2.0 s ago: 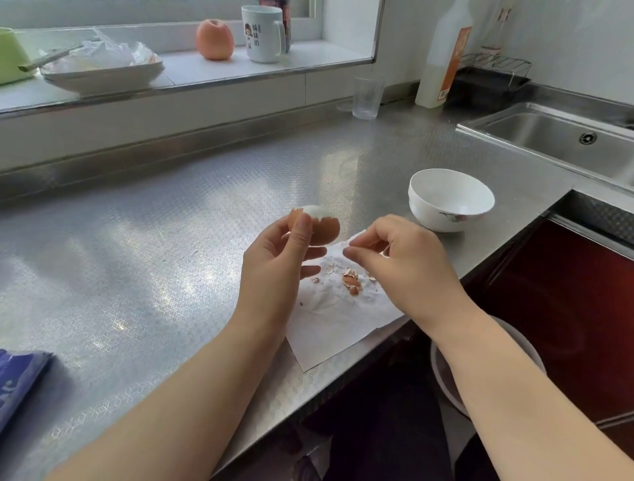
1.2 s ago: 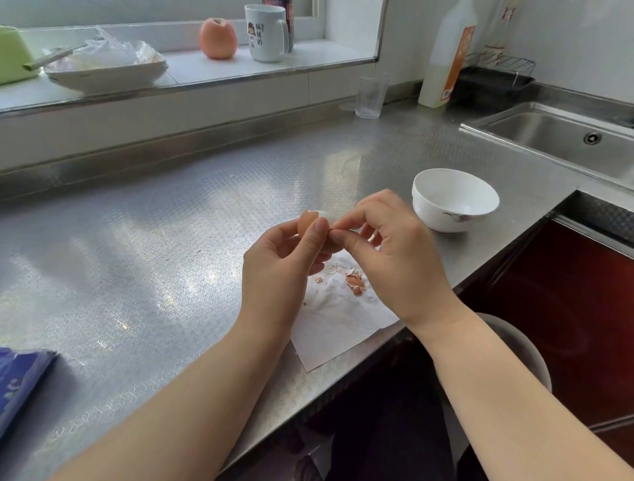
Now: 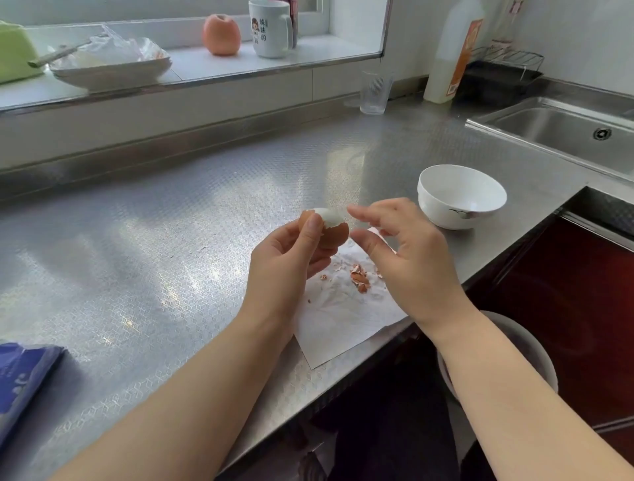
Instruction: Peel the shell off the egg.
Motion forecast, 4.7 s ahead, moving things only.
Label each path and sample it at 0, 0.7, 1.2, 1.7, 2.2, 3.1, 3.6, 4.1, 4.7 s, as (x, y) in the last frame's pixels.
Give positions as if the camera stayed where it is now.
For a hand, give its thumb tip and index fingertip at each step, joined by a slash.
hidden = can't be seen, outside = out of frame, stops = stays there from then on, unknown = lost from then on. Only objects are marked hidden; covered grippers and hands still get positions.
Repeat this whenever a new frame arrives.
left hand: (316, 216)/(328, 219) (342, 232)/(330, 207) (325, 230)/(327, 214) (328, 228)/(327, 210) (339, 236)/(323, 207) (319, 223)/(329, 215) (325, 227)/(334, 216) (312, 223)/(319, 213) (313, 221)/(315, 202)
right hand: (354, 229)/(349, 204) (346, 228)/(354, 228) (366, 219)/(367, 215) (344, 231)/(340, 209) (343, 235)/(349, 235) (347, 227)/(339, 201) (342, 232)/(343, 227) (355, 230)/(357, 234) (357, 246)/(364, 260)

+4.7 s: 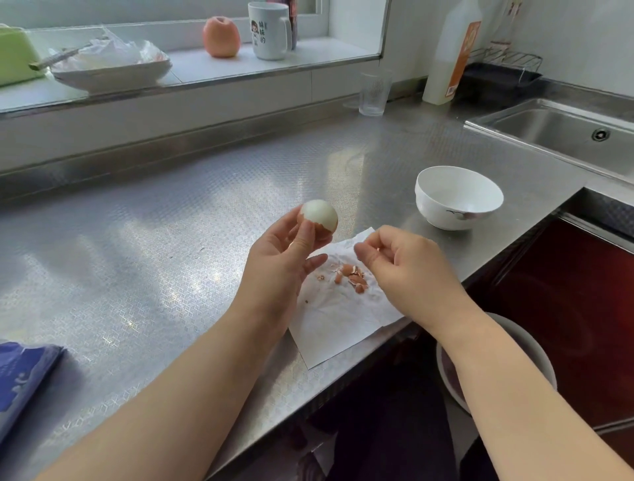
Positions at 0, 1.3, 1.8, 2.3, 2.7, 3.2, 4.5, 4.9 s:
boiled brown egg: (318, 219) (319, 213) (323, 214) (335, 223) (335, 229) (336, 237) (332, 228) (325, 226)
left hand: (310, 222)/(313, 203) (322, 223)/(307, 198) (324, 223)/(309, 197) (334, 231)/(324, 207) (338, 228)/(329, 213) (338, 234)/(327, 214) (326, 229)/(322, 206) (315, 232)/(314, 205)
right hand: (354, 247)/(361, 260) (357, 243)/(343, 241) (367, 243)/(357, 238) (364, 217)/(349, 220) (350, 232)/(352, 221) (364, 227)/(360, 234) (371, 221)/(366, 226) (365, 243)/(358, 238)

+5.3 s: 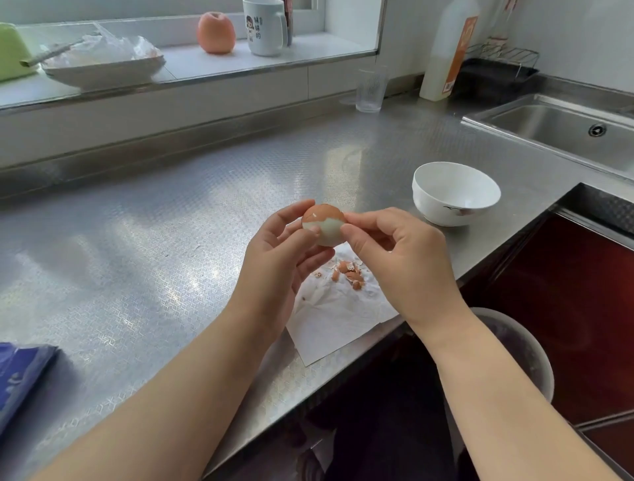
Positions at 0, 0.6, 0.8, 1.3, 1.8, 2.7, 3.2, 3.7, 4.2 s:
boiled brown egg: (324, 225) (323, 223) (318, 220) (329, 221) (330, 226) (333, 224) (335, 224) (318, 213) (328, 220)
left hand: (319, 228)/(316, 202) (313, 230)/(316, 202) (309, 224)/(313, 202) (321, 224)/(325, 209) (329, 229)/(329, 215) (335, 237)/(325, 206) (339, 241)/(325, 204) (312, 220)/(319, 203) (319, 220)/(332, 216)
right hand: (347, 226)/(344, 213) (361, 231)/(356, 228) (356, 240)/(352, 239) (345, 220)/(346, 201) (360, 211)/(352, 204) (350, 220)/(350, 220) (360, 226)/(352, 224) (363, 241)/(353, 233) (341, 225)/(340, 197)

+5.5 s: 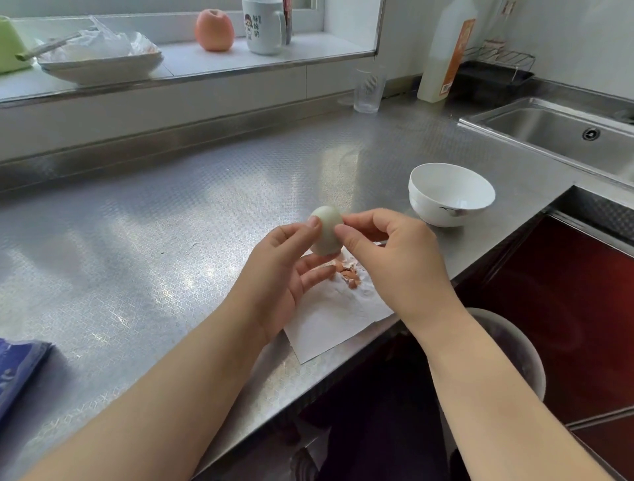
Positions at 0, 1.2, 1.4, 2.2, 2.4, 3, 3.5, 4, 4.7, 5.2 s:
left hand: (317, 219)/(325, 225) (303, 215)/(330, 224) (298, 213)/(325, 224) (304, 217)/(329, 221) (317, 221)/(330, 219) (324, 228)/(335, 216) (321, 229)/(336, 223) (329, 233)/(341, 223) (311, 234)/(332, 221) (317, 235)/(336, 212)
right hand: (338, 224)/(338, 219) (366, 223)/(356, 225) (367, 218)/(362, 220) (337, 222)/(343, 213) (341, 223)/(340, 218) (363, 216)/(355, 224) (362, 223)/(351, 207) (358, 219)/(357, 221) (367, 227)/(361, 218) (336, 233)/(338, 214)

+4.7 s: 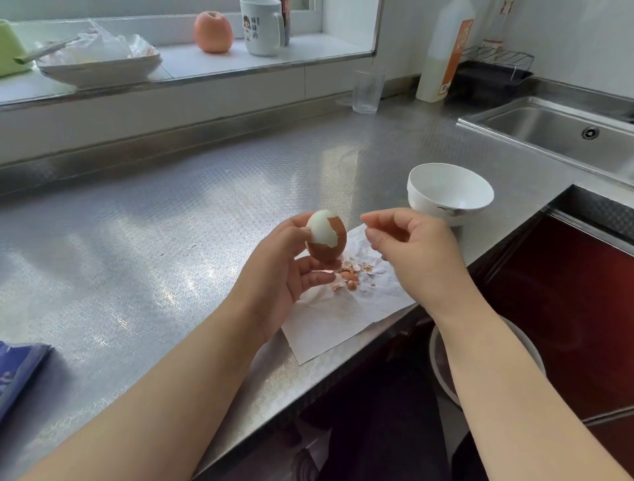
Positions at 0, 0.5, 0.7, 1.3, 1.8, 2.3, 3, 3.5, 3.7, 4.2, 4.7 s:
left hand: (310, 235)/(331, 222) (315, 236)/(334, 213) (315, 237)/(337, 217) (309, 241)/(334, 221) (314, 233)/(326, 212) (331, 233)/(322, 214) (320, 234)/(326, 216) (330, 240)/(332, 216) (328, 242)/(332, 215) (345, 246)/(335, 213) (333, 245)/(329, 213)
right hand: (366, 227)/(359, 218) (334, 234)/(336, 215) (342, 228)/(340, 222) (371, 210)/(361, 215) (339, 224)/(339, 222) (354, 220)/(349, 225) (357, 234)/(351, 240) (341, 222)/(341, 220) (351, 217)/(349, 222) (359, 218)/(352, 218) (364, 221)/(353, 226)

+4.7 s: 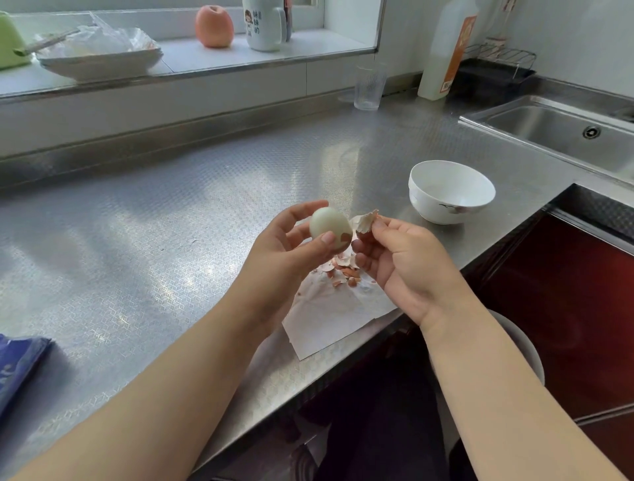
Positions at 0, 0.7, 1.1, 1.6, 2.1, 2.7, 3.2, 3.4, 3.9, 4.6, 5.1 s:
boiled brown egg: (331, 229) (321, 223) (319, 222) (325, 227) (337, 232) (315, 219) (322, 221) (326, 222) (328, 226) (322, 223) (320, 220)
left hand: (335, 240)/(330, 209) (322, 226)/(315, 203) (322, 223)/(312, 201) (334, 226)/(326, 207) (339, 234)/(332, 211) (312, 220)/(300, 204) (325, 225)/(324, 208) (327, 226)/(327, 210) (330, 224)/(331, 214) (318, 218)/(332, 216) (311, 216)/(317, 209)
right hand: (365, 217)/(355, 223) (360, 239)/(362, 245) (371, 259)/(353, 243) (338, 226)/(338, 213) (359, 216)/(362, 222) (322, 241)/(342, 213) (340, 220)/(343, 213) (349, 219)/(347, 214) (357, 216)/(358, 222) (354, 216)/(354, 219) (353, 245)/(360, 254)

